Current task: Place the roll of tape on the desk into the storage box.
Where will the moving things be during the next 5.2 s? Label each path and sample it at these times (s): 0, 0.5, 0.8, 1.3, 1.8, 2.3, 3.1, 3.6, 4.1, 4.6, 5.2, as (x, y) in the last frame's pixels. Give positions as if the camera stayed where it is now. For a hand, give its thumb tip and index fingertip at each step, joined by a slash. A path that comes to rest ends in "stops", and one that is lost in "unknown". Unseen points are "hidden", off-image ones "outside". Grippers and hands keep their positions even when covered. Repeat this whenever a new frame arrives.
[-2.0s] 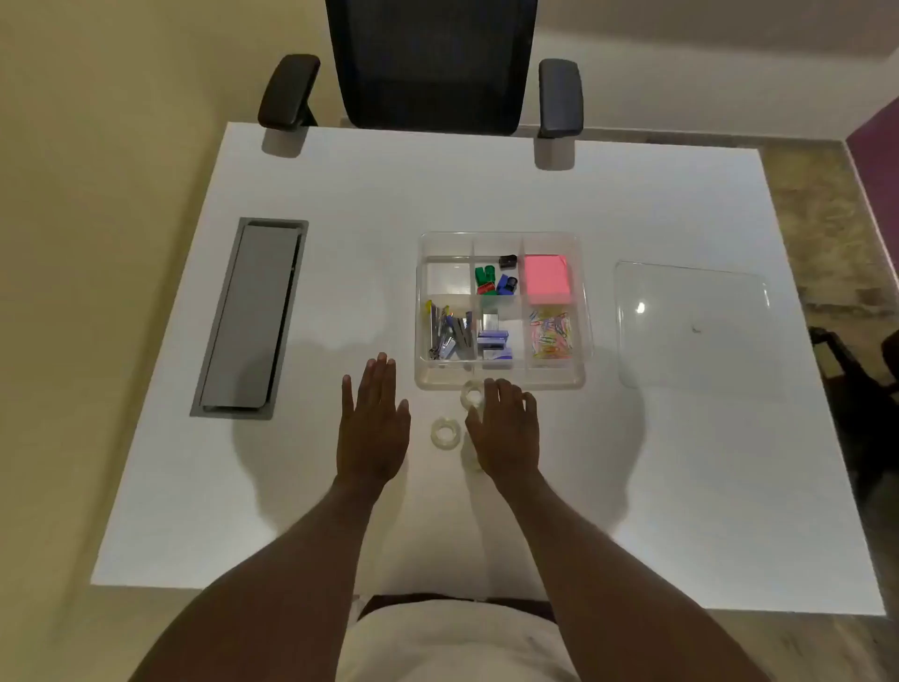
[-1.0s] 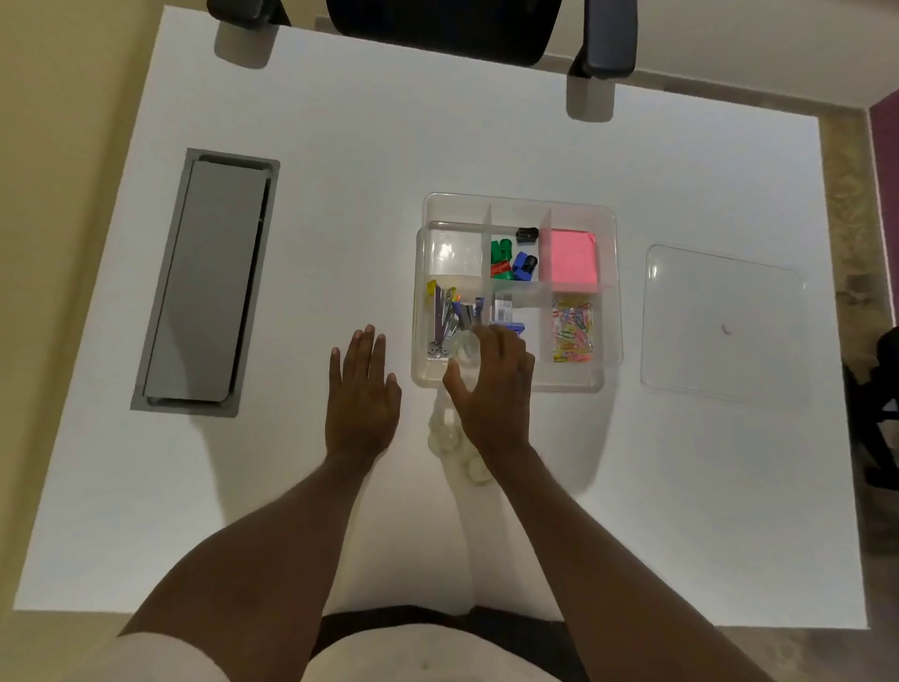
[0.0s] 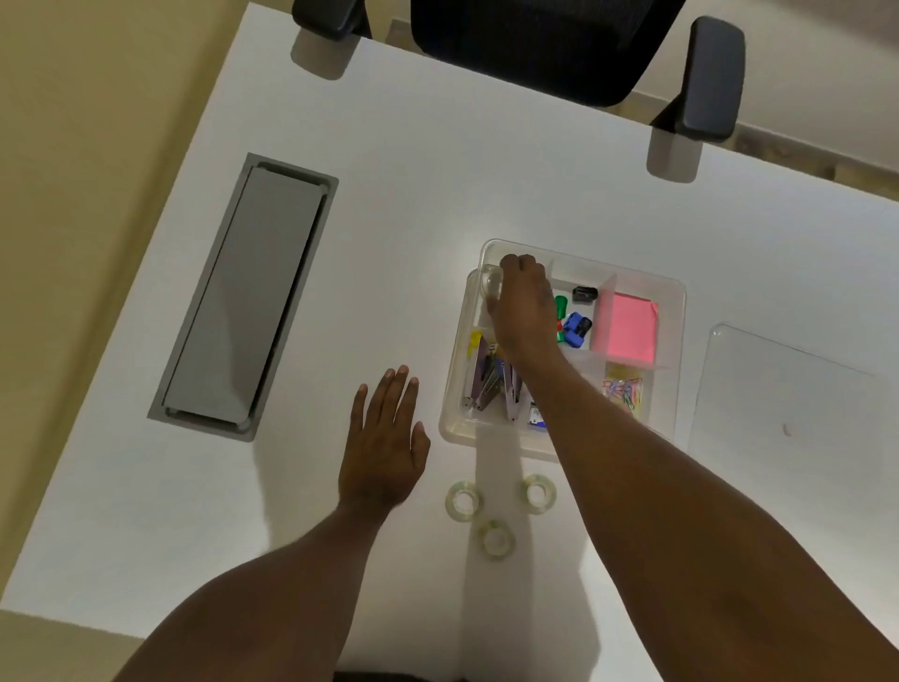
roll of clear tape: (464, 501) (464, 501) (464, 501) (462, 501) (476, 420) (506, 290) (496, 303) stops
roll of clear tape: (537, 492) (537, 492) (537, 492) (537, 492) (537, 492) (537, 492) (537, 492) (537, 494) (537, 495) (532, 470) (529, 299)
right hand: (500, 295)/(505, 273) (496, 377)/(501, 371) (468, 488)/(479, 478) (454, 525)/(481, 486) (457, 442)/(488, 404) (501, 314)/(518, 281) (500, 314)/(511, 301) (506, 448)/(519, 441) (519, 512)/(556, 480) (512, 485)/(547, 457) (530, 320)/(537, 285)

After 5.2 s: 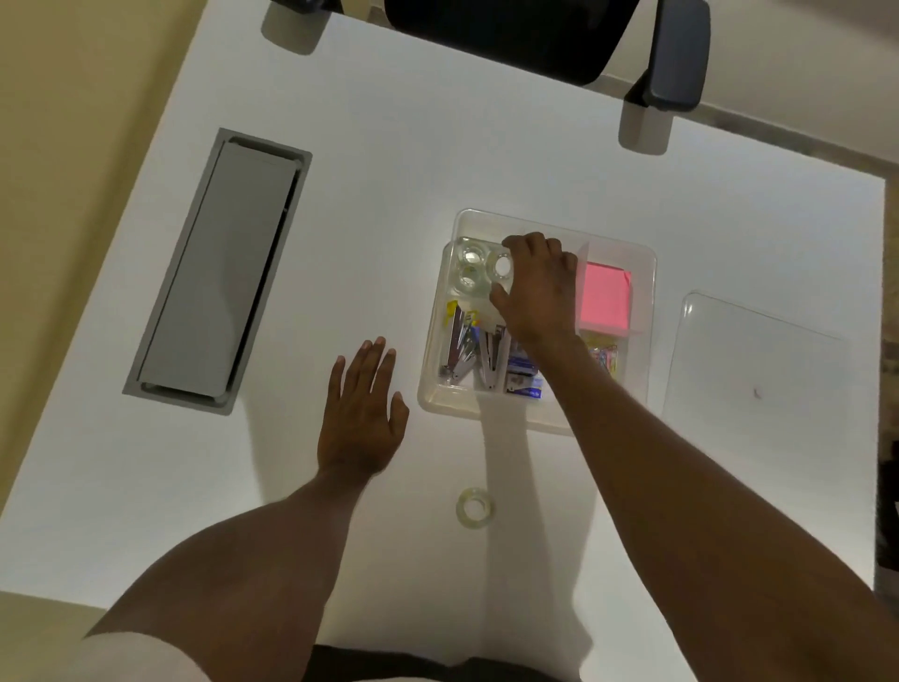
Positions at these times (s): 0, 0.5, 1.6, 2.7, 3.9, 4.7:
roll of clear tape: (475, 508) (475, 508) (488, 503) (490, 333) (490, 279) (495, 297)
right hand: (503, 286)/(509, 250) (514, 264)/(504, 249) (469, 497)/(490, 475) (476, 344)/(499, 313) (487, 276)/(503, 261) (497, 410)/(502, 403)

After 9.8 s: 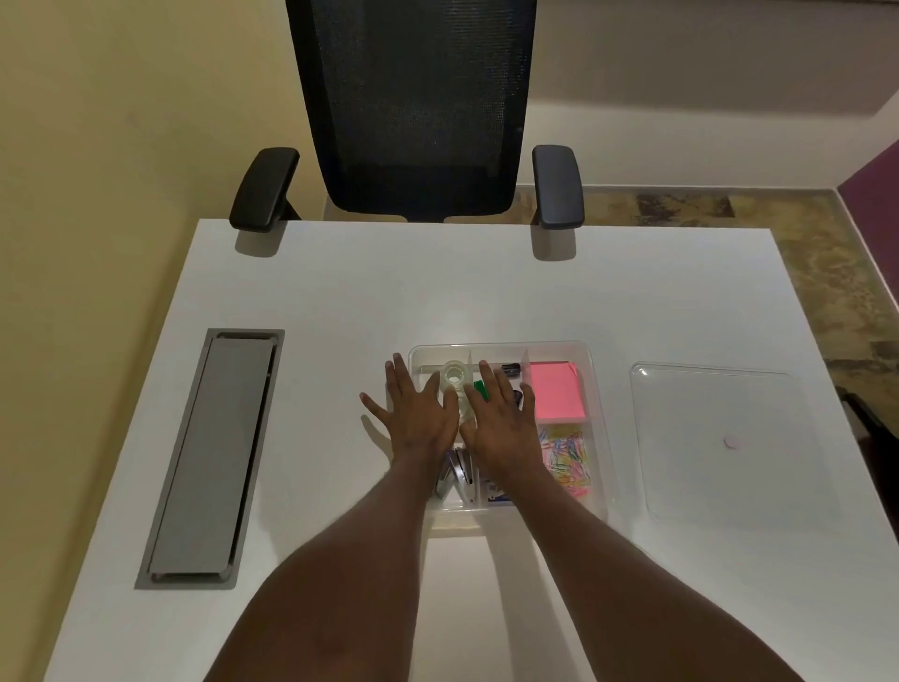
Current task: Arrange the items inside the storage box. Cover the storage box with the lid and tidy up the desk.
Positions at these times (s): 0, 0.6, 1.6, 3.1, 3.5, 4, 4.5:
clear plastic lid: (730, 442) (730, 442) (730, 442) (736, 446) (768, 448) (721, 379) (564, 358)
left hand: (446, 385)/(436, 369) (437, 391)/(426, 372) (526, 538)/(521, 514) (676, 444)/(638, 425) (661, 424)/(659, 410) (570, 367)/(589, 377) (387, 389)/(400, 377)
right hand: (463, 413)/(471, 381) (457, 417)/(467, 378) (613, 572)/(623, 538) (807, 446)/(828, 436) (887, 438)/(864, 426) (890, 368)/(872, 367) (753, 350)/(735, 341)

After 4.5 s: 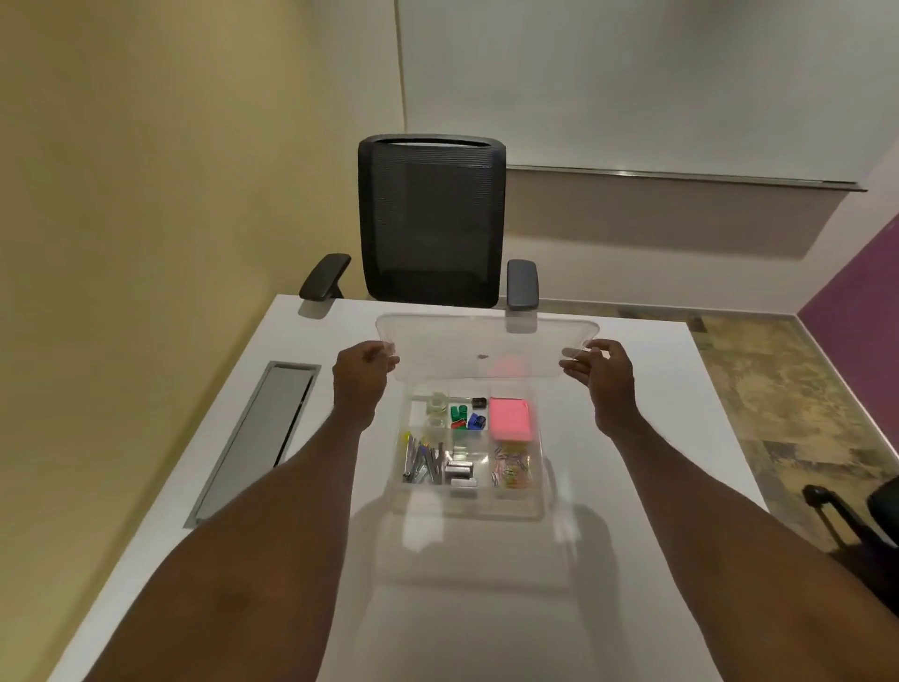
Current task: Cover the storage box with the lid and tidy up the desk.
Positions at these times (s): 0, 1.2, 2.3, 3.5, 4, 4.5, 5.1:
clear plastic lid: (483, 352) (469, 429) (469, 427) (469, 433) (469, 432) (467, 442) (467, 443)
left hand: (380, 355)/(389, 355) (398, 425)/(396, 424) (403, 393)/(399, 399) (407, 370)/(410, 391) (398, 414)/(399, 432) (392, 449)/(392, 466) (392, 450)/(391, 469)
right hand: (591, 351)/(584, 348) (537, 423)/(541, 422) (535, 394)/(541, 403) (530, 377)/(529, 394) (533, 420)/(534, 437) (536, 462)/(535, 479) (540, 459)/(535, 477)

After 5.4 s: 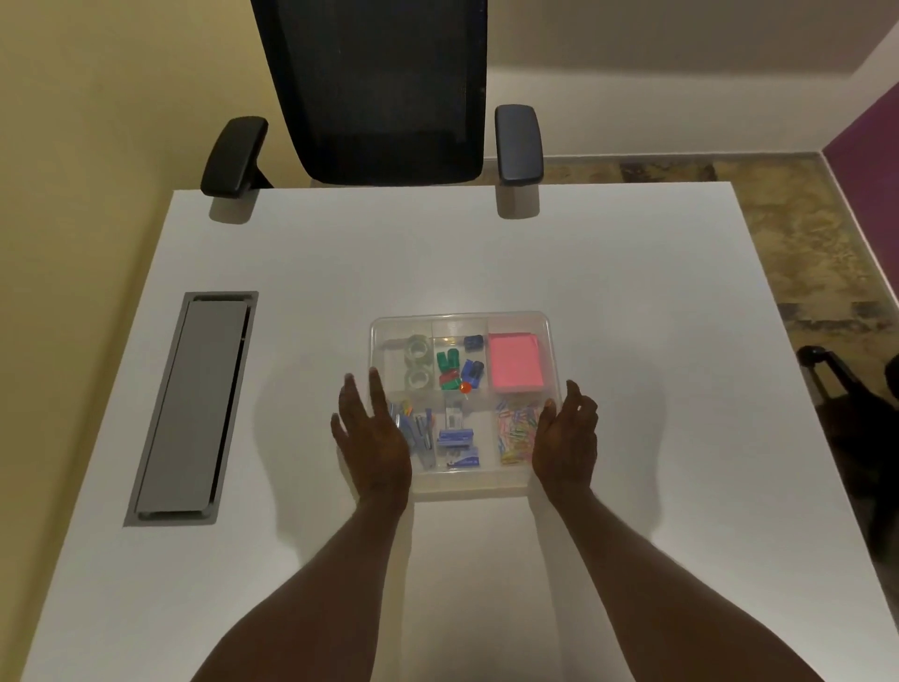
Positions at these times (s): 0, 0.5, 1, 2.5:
clear plastic lid: (465, 387) (468, 393) (465, 396) (453, 318)
clear storage box with compartments: (465, 398) (468, 397) (464, 395) (453, 330)
left hand: (405, 417)/(381, 384) (469, 484)/(454, 439) (457, 483)/(449, 430) (438, 391)/(428, 346)
right hand: (553, 409)/(571, 392) (482, 486)/(493, 445) (495, 495)/(488, 449) (485, 436)/(485, 389)

